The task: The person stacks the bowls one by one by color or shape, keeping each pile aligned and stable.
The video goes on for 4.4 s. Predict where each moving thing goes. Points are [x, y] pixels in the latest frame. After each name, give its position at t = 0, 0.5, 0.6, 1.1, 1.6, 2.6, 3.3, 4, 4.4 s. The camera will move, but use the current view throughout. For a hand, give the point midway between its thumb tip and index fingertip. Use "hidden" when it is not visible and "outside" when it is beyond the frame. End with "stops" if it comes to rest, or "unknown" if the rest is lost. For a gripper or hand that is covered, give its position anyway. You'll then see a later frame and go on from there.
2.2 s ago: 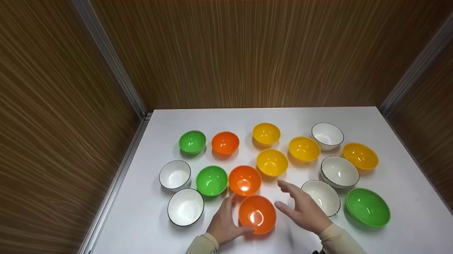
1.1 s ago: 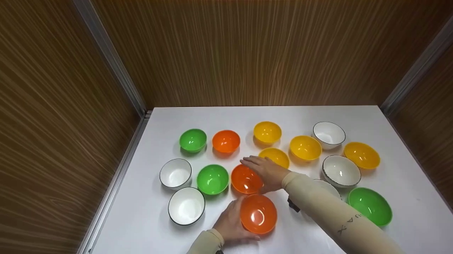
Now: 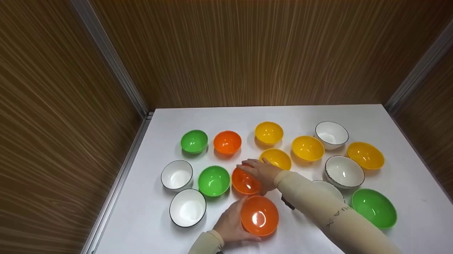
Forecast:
orange plastic bowl: [259, 216] [258, 207] [258, 204] [255, 192] [255, 191] [255, 191] [255, 191] hidden hidden
orange plastic bowl: [247, 181] [247, 168] [249, 167] [262, 173] [259, 183] stops
left hand: [258, 213] [258, 205] [258, 201] [257, 184] stops
right hand: [251, 179] [249, 168] [251, 166] [266, 174] [262, 182] [260, 184] [260, 183] [249, 148] [246, 145]

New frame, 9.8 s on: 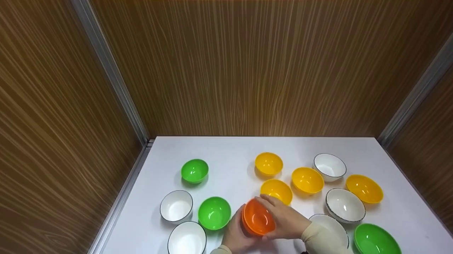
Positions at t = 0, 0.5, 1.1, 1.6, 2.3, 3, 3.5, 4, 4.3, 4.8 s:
off-white ceramic bowl with dark rim: [329, 231] [329, 231] [329, 231] [329, 231] [329, 231] [329, 231] [331, 236] [316, 230] [310, 227] [304, 224]
left hand: [258, 216] [258, 216] [258, 216] [259, 217] [254, 225] [257, 252] outside [298, 249] [303, 240] [303, 230]
right hand: [262, 215] [260, 216] [260, 216] [263, 216] [320, 218] [332, 232] [331, 232] [319, 226] [313, 223] [309, 217]

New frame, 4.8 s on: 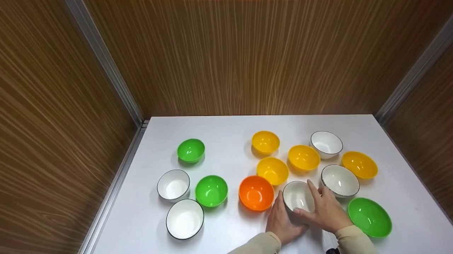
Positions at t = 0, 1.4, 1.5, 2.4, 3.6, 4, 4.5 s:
off-white ceramic bowl with dark rim: [340, 181] [338, 180] [338, 180] [336, 179] [333, 179] [321, 180] [304, 188]
right hand: [305, 193] [341, 179] [341, 178] [339, 177] [336, 180] [326, 178] [309, 185]

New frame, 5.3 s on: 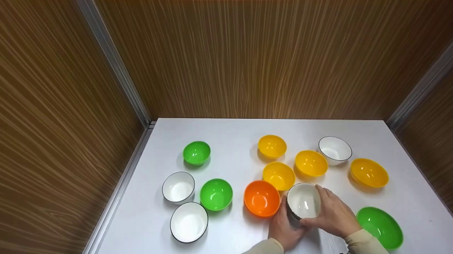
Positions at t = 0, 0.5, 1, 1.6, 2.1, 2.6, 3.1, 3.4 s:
left hand: [301, 206] [301, 206] [300, 206] [299, 208] [298, 222] [274, 184] [249, 162] [249, 162]
right hand: [312, 200] [312, 201] [313, 201] [311, 200] [316, 193] [311, 175] [299, 169] [295, 171]

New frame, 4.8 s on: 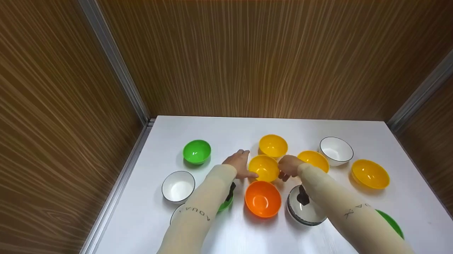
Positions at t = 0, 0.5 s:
yellow plastic bowl: [264, 169] [252, 166]
right hand: [281, 168] [269, 163]

